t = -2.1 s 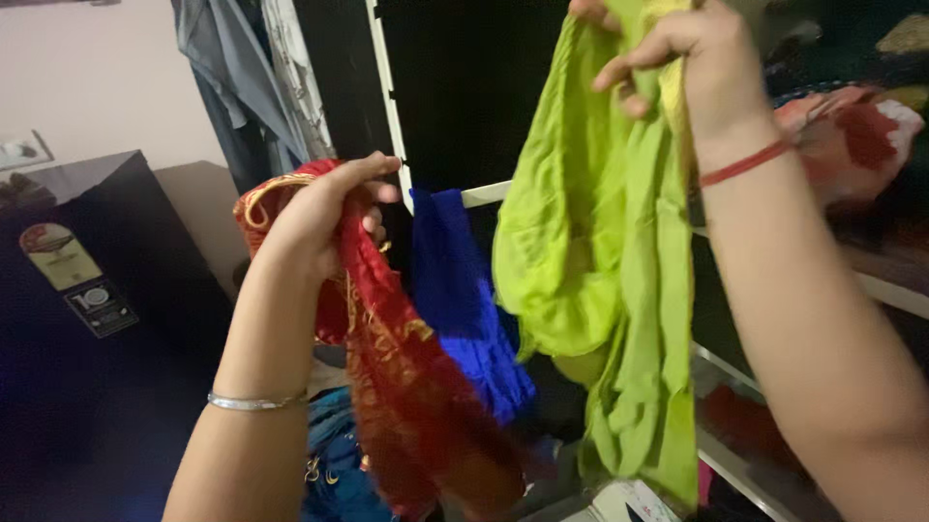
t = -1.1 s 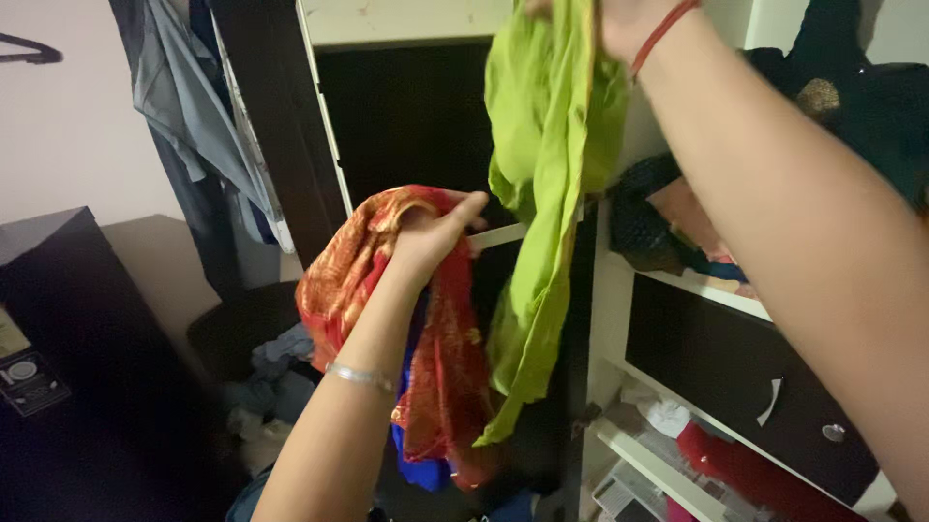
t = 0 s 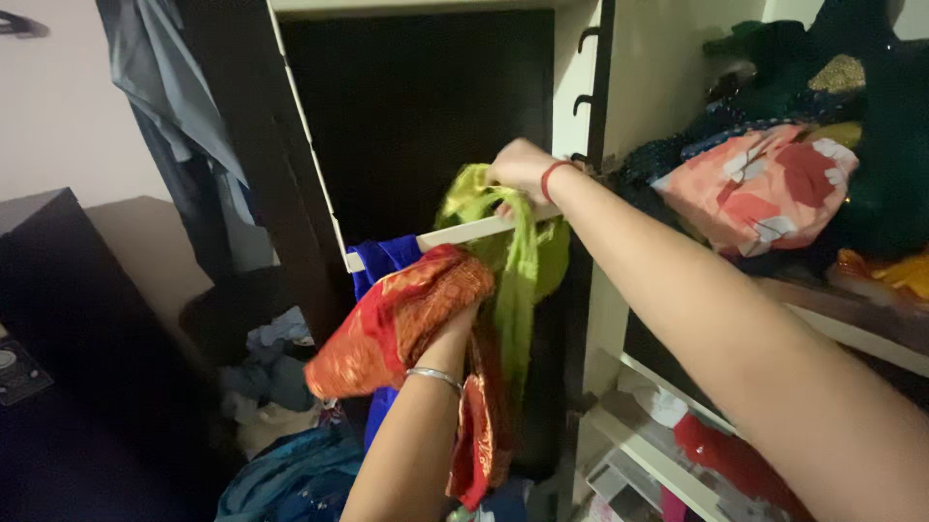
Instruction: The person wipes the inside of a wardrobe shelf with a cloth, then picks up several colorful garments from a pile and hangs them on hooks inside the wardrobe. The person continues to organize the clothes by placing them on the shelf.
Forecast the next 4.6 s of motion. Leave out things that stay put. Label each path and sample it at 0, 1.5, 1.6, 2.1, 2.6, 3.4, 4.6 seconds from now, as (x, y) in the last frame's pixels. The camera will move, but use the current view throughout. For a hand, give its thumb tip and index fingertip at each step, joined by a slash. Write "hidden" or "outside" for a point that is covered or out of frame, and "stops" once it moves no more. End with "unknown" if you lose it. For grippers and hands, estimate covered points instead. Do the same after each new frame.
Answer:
lime green garment: (511, 254) (546, 362) stops
red and gold brocade blouse: (421, 319) (629, 143) (631, 135) (604, 231) (584, 289) (562, 300) (485, 405)
left hand: (484, 265)/(473, 259) (603, 23)/(585, 72) (577, 44)/(572, 78) (571, 171)/(555, 175) (555, 223)/(552, 205) (516, 290)/(504, 289) (107, 415)/(28, 383)
right hand: (487, 174)/(486, 180) (700, 74)/(702, 73) (693, 76)/(707, 73) (601, 120)/(610, 127) (541, 193)/(543, 180) (545, 196)/(559, 176) (227, 349)/(226, 279)

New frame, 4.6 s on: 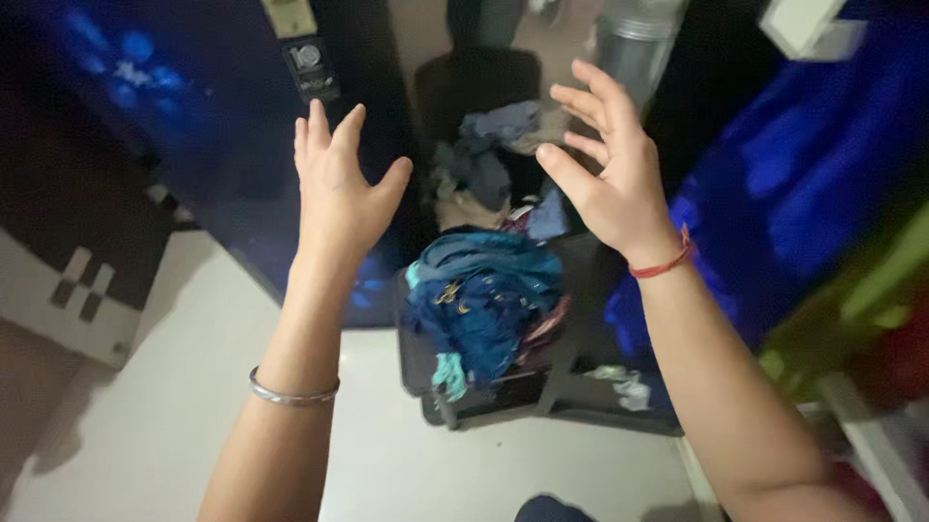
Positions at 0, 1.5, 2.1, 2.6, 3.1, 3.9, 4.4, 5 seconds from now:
teal and grey-blue garment: (486, 261) (428, 223) (335, 238) (380, 241) (376, 265) (369, 303) (378, 261) (310, 245)
blue blouse with gold embroidered stripes and trim: (479, 319) (479, 319) (479, 319) (455, 246) (432, 163) (406, 264) (407, 263) (367, 258)
left hand: (404, 167)/(356, 106) (369, 239)/(419, 253) (348, 195)/(366, 184) (407, 224)/(405, 196) (430, 236)/(438, 228) (335, 211)/(344, 211) (395, 247)/(405, 246) (354, 221)/(359, 232)
right hand: (543, 151)/(578, 62) (426, 221)/(420, 218) (483, 326)/(484, 321) (478, 215)/(480, 219) (444, 97)/(436, 83) (472, 233)/(474, 232) (485, 314)/(484, 310) (467, 233)/(482, 236)

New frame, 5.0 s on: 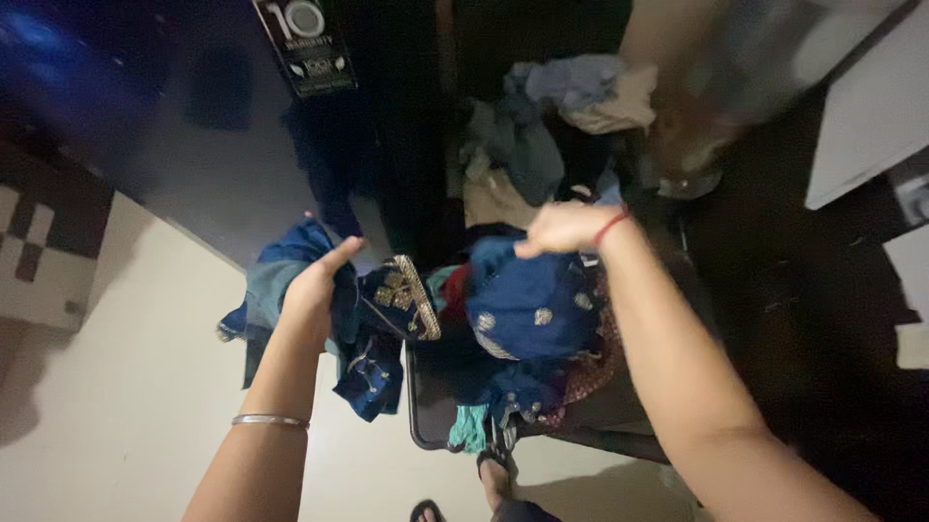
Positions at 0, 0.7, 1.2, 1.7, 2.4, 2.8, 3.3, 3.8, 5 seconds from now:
teal and grey-blue garment: (283, 290) (389, 344) (344, 345) (358, 329) (312, 320) (297, 367) outside outside outside
blue blouse with gold embroidered stripes and trim: (380, 326) (451, 433) (390, 407) (402, 329) (376, 379) (314, 471) outside hidden hidden
blue blouse with silver leaf motifs: (530, 304) (250, 211) (240, 332) (325, 264) (289, 287) (156, 351) outside hidden hidden
plain navy garment: (510, 241) (510, 241) (485, 299) (486, 340) (489, 313) (329, 325) outside outside hidden
left hand: (356, 239)/(363, 246) (460, 285)/(482, 280) (354, 263)/(361, 226) (393, 251)/(388, 224) (393, 281)/(392, 253) (360, 330)/(374, 302) (62, 423)/(422, 396) unknown
right hand: (526, 253)/(542, 254) (386, 51)/(383, 39) (532, 247)/(526, 252) (525, 300)/(523, 302) (503, 277)/(496, 278) (432, 187)/(372, 166) outside unknown

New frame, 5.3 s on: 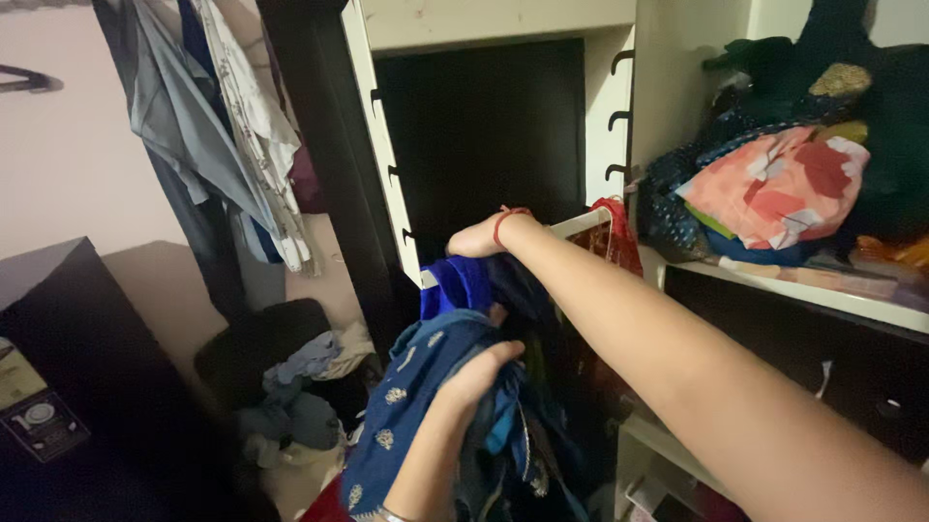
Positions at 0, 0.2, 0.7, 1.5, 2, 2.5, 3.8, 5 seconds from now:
lime green garment: (527, 376) (527, 376) (527, 376) (527, 376) (611, 337) (666, 233) stops
teal and grey-blue garment: (501, 421) (514, 400) (475, 374) (437, 418) (453, 407) (452, 395) (523, 474) (510, 396)
blue blouse with gold embroidered stripes and trim: (534, 464) (539, 457) (536, 431) (495, 471) (514, 444) (509, 459) (581, 459) (547, 375)
blue blouse with silver leaf motifs: (406, 391) (424, 396) (394, 371) (345, 418) (370, 386) (356, 413) (445, 202) hidden
plain navy garment: (511, 287) (502, 271) (507, 267) (519, 333) (557, 328) (636, 294) stops
left hand: (519, 340)/(509, 306) (523, 324)/(526, 319) (462, 273)/(463, 261) (437, 298)/(435, 279) (455, 288)/(458, 292) (460, 275)/(457, 280) (563, 326)/(516, 305) (548, 277)/(509, 248)
right hand: (453, 247)/(451, 251) (462, 220)/(467, 221) (500, 268)/(500, 270) (450, 238)/(479, 236) (532, 211)/(536, 215) (481, 216)/(486, 278) (439, 217)/(440, 217) (477, 254)/(487, 250)

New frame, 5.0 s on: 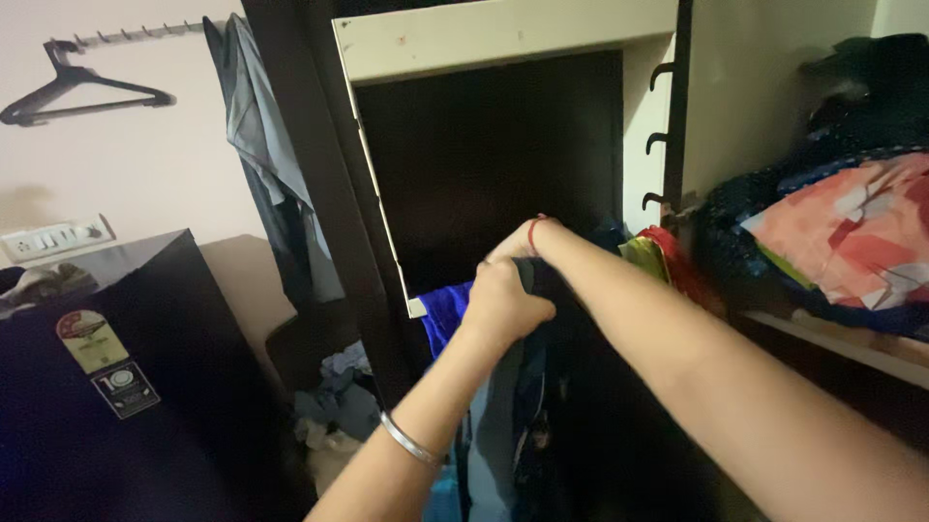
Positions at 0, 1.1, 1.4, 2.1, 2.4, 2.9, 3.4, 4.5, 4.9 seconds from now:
royal blue garment: (444, 319) (444, 319) (444, 319) (444, 319) (471, 399) (403, 454) (376, 445) stops
teal and grey-blue garment: (491, 421) (463, 424) (466, 439) (504, 408) (557, 388) (481, 412) (473, 451) (436, 445) (466, 455)
blue blouse with gold embroidered stripes and trim: (534, 406) (513, 360) (514, 371) (503, 324) (498, 305) (490, 273) (525, 408) (495, 426) (510, 425)
blue blouse with silver leaf motifs: hidden (555, 466) (548, 479) (589, 487) hidden hidden hidden hidden hidden
plain navy garment: (598, 338) (598, 338) (598, 338) (598, 338) (598, 338) (598, 338) (598, 338) (522, 366) (521, 370)
left hand: (547, 303)/(515, 268) (506, 255)/(465, 263) (515, 270)/(464, 276) (501, 339)/(482, 319) (477, 326)/(434, 322) (376, 352)/(362, 345) (490, 298)/(458, 240) (485, 308)/(469, 267) (476, 306)/(466, 269)
right hand: (492, 269)/(508, 266) (507, 355)/(500, 351) (556, 461)/(555, 461) (471, 327)/(528, 242) (532, 290)/(556, 227) (450, 326)/(483, 269) (533, 322)/(548, 288) (505, 468)/(509, 449) (535, 361)/(535, 350)

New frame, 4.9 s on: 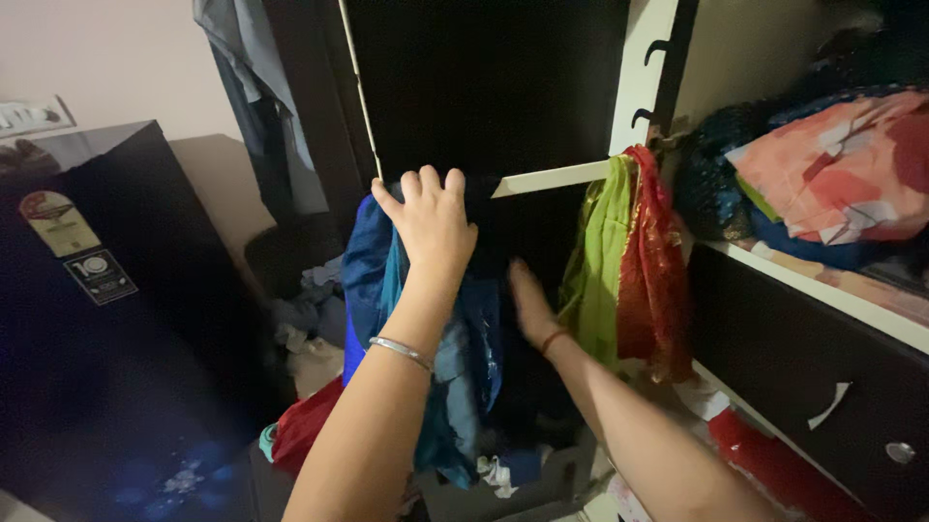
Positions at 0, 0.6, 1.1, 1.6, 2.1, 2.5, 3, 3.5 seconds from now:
teal and grey-blue garment: (443, 362) (400, 384) (400, 384) (400, 384) hidden hidden hidden hidden
crimson red garment: (305, 425) (305, 425) (305, 425) (305, 425) (305, 425) (287, 414) (162, 367) (176, 349)
left hand: (462, 224)/(454, 184) (439, 252)/(411, 177) (217, 312)/(151, 259) (194, 365)/(156, 325) (222, 397)/(205, 369) (220, 444)/(207, 422) (285, 408)/(301, 397) (210, 407)/(211, 389)
right hand: (515, 285)/(515, 275) (537, 339)/(567, 306) (302, 286)/(320, 222) (301, 349)/(301, 331) (323, 465)/(320, 459) (326, 425)/(327, 426) (199, 357)/(189, 347) (281, 344)/(298, 331)

